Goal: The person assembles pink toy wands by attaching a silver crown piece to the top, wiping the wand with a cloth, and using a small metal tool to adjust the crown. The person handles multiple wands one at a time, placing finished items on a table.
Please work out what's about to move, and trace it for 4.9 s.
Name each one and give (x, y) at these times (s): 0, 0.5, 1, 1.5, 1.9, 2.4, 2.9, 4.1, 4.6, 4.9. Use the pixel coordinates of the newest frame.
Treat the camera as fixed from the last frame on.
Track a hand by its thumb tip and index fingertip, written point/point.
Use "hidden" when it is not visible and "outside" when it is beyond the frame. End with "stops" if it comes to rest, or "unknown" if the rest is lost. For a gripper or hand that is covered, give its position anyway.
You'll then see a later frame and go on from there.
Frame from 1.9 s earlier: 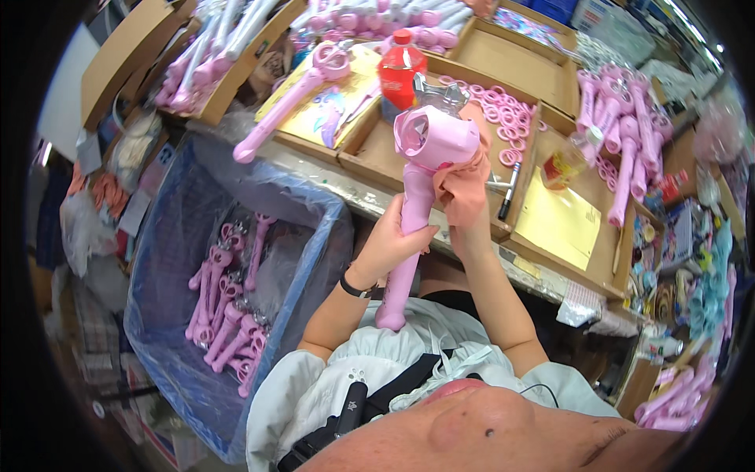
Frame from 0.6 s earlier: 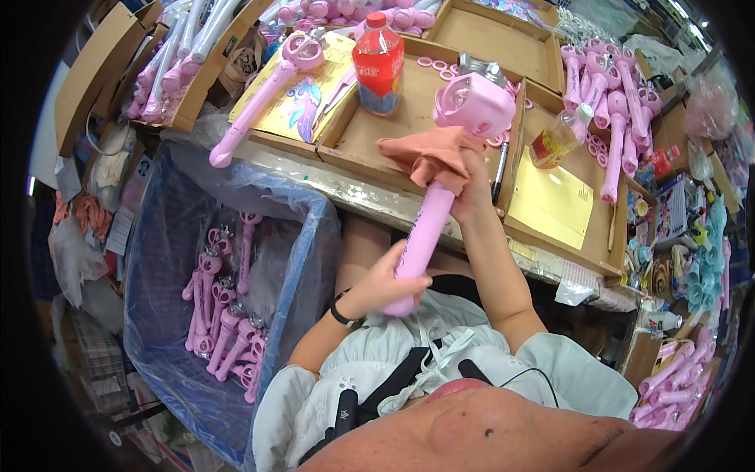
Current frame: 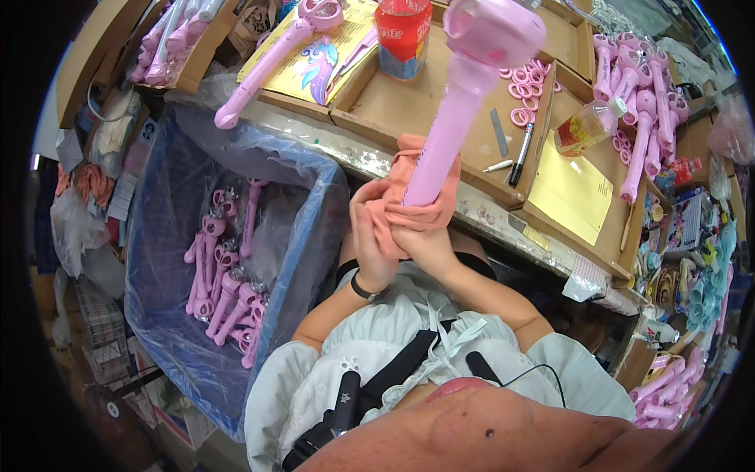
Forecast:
pink toy wand with silver crown: (454, 118) (316, 196) (320, 182) (331, 187) (312, 193) (377, 235) (389, 246) (390, 247) (395, 250) (395, 237)
salmon-orange cloth: (407, 206) (441, 219) (436, 242) (416, 262) (419, 254) (425, 196) (455, 176) (461, 186) (466, 197) (463, 196)
left hand: (355, 207)/(378, 180) (245, 192)/(283, 148) (235, 191)/(290, 132) (245, 173)/(298, 142) (228, 178)/(280, 144) (379, 181)/(378, 162) (378, 211)/(405, 195) (411, 234)/(408, 210) (412, 229)/(412, 205) (426, 233)/(396, 211)
right hand: (385, 226)/(392, 194) (416, 265)/(414, 237) (415, 261)/(415, 234) (432, 233)/(413, 242) (424, 246)/(403, 255) (386, 204)/(393, 180) (421, 182)/(424, 143) (450, 176)/(434, 162) (449, 184)/(431, 156) (456, 181)/(442, 170)

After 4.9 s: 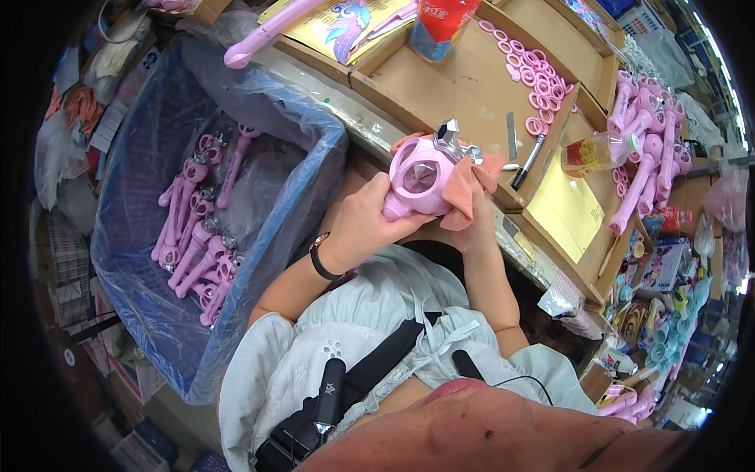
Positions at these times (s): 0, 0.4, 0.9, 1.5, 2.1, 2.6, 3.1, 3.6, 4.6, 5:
pink toy wand with silver crown: (392, 215) (384, 212) (309, 193) (328, 179) (341, 187) (346, 190) (350, 192) (353, 193) (363, 195) (346, 188)
salmon-orange cloth: (467, 189) (437, 215) (487, 79) (458, 77) stops
small white-handled screwdriver: (508, 166) (508, 166) (508, 166) (529, 149) (389, 165) (399, 169) (403, 171) (405, 172) (413, 184) (412, 182)
left hand: (426, 218)/(398, 189) (406, 218)/(384, 188) (262, 155)/(332, 152) (293, 128)/(348, 132) (308, 129)/(368, 139) (313, 139)/(367, 154) (322, 147)/(369, 156) (331, 150)/(366, 151) (350, 150)/(376, 150) (316, 133)/(369, 147)
right hand: (466, 172)/(452, 158) (410, 204)/(443, 167) (478, 80)/(481, 68) (520, 146)/(526, 140) (403, 178)/(405, 171) (409, 178)/(415, 167) (413, 182)/(416, 172) (413, 178)/(414, 173) (424, 174)/(412, 193) (416, 189)/(421, 180)

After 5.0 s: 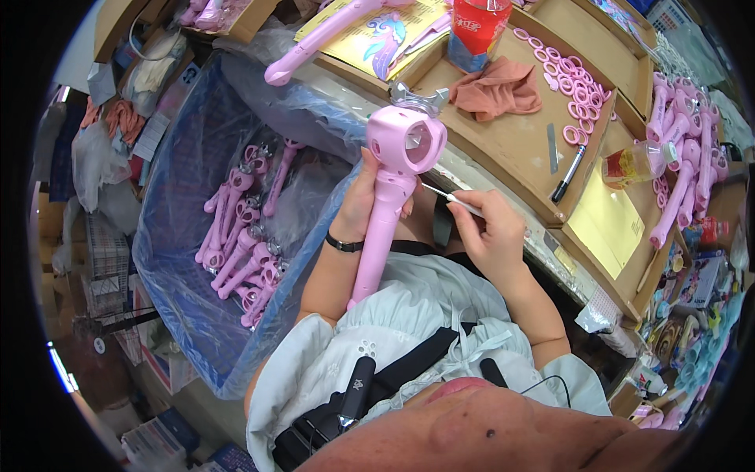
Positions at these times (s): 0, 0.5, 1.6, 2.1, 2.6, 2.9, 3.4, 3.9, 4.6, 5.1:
pink toy wand with silver crown: (389, 203) (397, 205) (411, 216) (414, 215) (407, 149) (416, 156) (406, 175) (412, 168) stops
small white-handled screwdriver: (453, 198) (451, 197) (458, 203) (454, 223) (451, 240) (453, 244) (453, 256) (456, 250) stops
left hand: (358, 149)/(412, 163) (371, 155)/(420, 169) (400, 200)/(404, 152) (408, 213)/(400, 157) (391, 148)/(415, 131) (428, 166)/(422, 141) (362, 147)/(411, 116) (423, 181)/(428, 153) (431, 182)/(433, 154) (408, 173)/(426, 148)
right hand: (456, 205)/(462, 196) (451, 209)/(461, 202) (457, 210)/(456, 216) (451, 228)/(446, 240) (413, 252)/(440, 233) (415, 254)/(443, 237) (419, 264)/(444, 248) (422, 260)/(447, 245) (426, 261)/(453, 253) (426, 262)/(454, 254)

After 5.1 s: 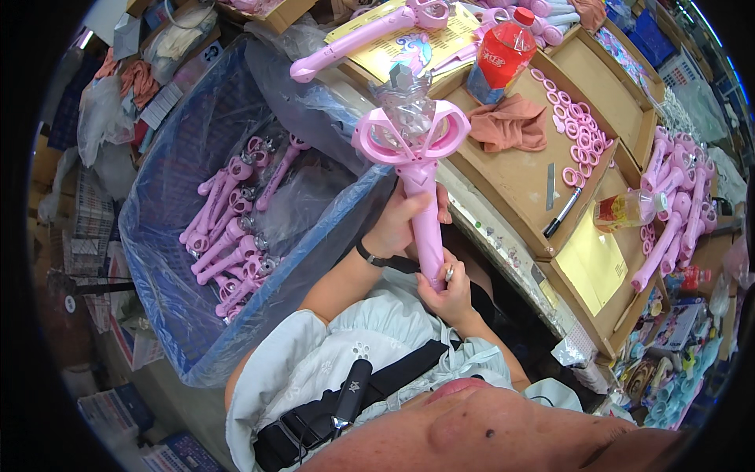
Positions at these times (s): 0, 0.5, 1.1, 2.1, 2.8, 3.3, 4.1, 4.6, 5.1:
small white-handled screwdriver: (449, 274) (451, 274) (451, 275) (454, 272) (451, 278) (452, 277) (456, 264) (463, 262) (470, 268)
left hand: (416, 190)/(435, 169) (428, 195)/(444, 177) (397, 188)/(434, 178) (429, 196)/(440, 178) (373, 178)/(434, 158) (437, 199)/(444, 177) (339, 149)/(408, 119) (400, 138)/(369, 112) (370, 140)/(374, 116)
right hand: (416, 278)/(444, 274) (418, 277)/(445, 268) (419, 281)/(444, 273) (421, 278)/(446, 268) (421, 282)/(446, 278) (420, 281)/(446, 275) (420, 285)/(441, 268) (439, 269)/(459, 243) (433, 281)/(453, 254)

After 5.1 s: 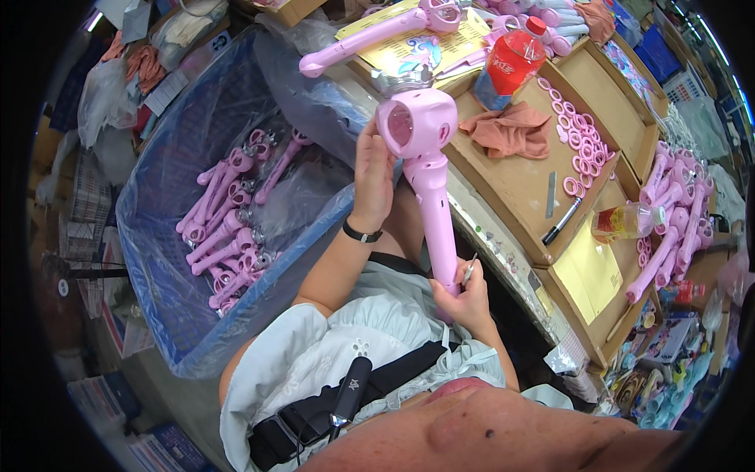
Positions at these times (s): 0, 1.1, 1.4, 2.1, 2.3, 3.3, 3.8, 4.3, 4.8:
pink toy wand with silver crown: (431, 191) (396, 167) (431, 198) (453, 218) (462, 221) (472, 226) stops
small white-handled screwdriver: (468, 271) (539, 192) hidden hidden hidden hidden hidden hidden hidden
small flat metal blade: hidden hidden hidden hidden hidden hidden (554, 184) (542, 181) (529, 178)
left hand: (376, 138)/(382, 115) (355, 118)/(427, 127) (424, 144)/(460, 182) (481, 157)/(516, 206) (485, 162)/(517, 198) (487, 166)/(522, 194) (487, 166)/(521, 193) unknown
right hand: (431, 282)/(452, 257) (523, 203)/(525, 207) (564, 187)/(569, 190) (525, 312)/(532, 304) (546, 289)/(553, 283) (547, 198)/(549, 187) (547, 195)/(551, 187) (553, 194)/(556, 185) (547, 191)/(548, 183)

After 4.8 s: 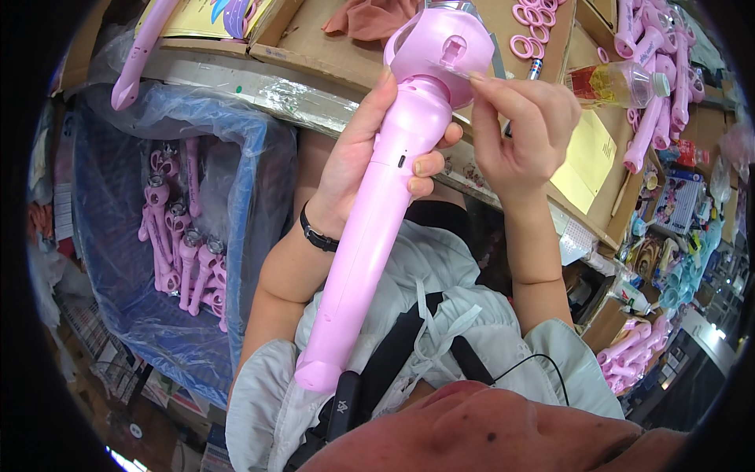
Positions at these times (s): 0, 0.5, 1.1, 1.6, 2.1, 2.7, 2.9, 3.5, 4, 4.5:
small flat metal blade: (455, 71) (461, 67) (457, 67) (454, 68) (455, 66) (449, 66) (453, 65) (470, 60) (491, 57) (544, 24)
right hand: (493, 82)/(492, 72) (495, 82)/(493, 72) (494, 80)/(494, 71) (488, 77)/(488, 71) (487, 81)/(488, 72) (485, 80)/(485, 71) (482, 81)/(482, 74) (488, 83)/(486, 67) (495, 75)/(497, 67) (546, 54)/(558, 42)

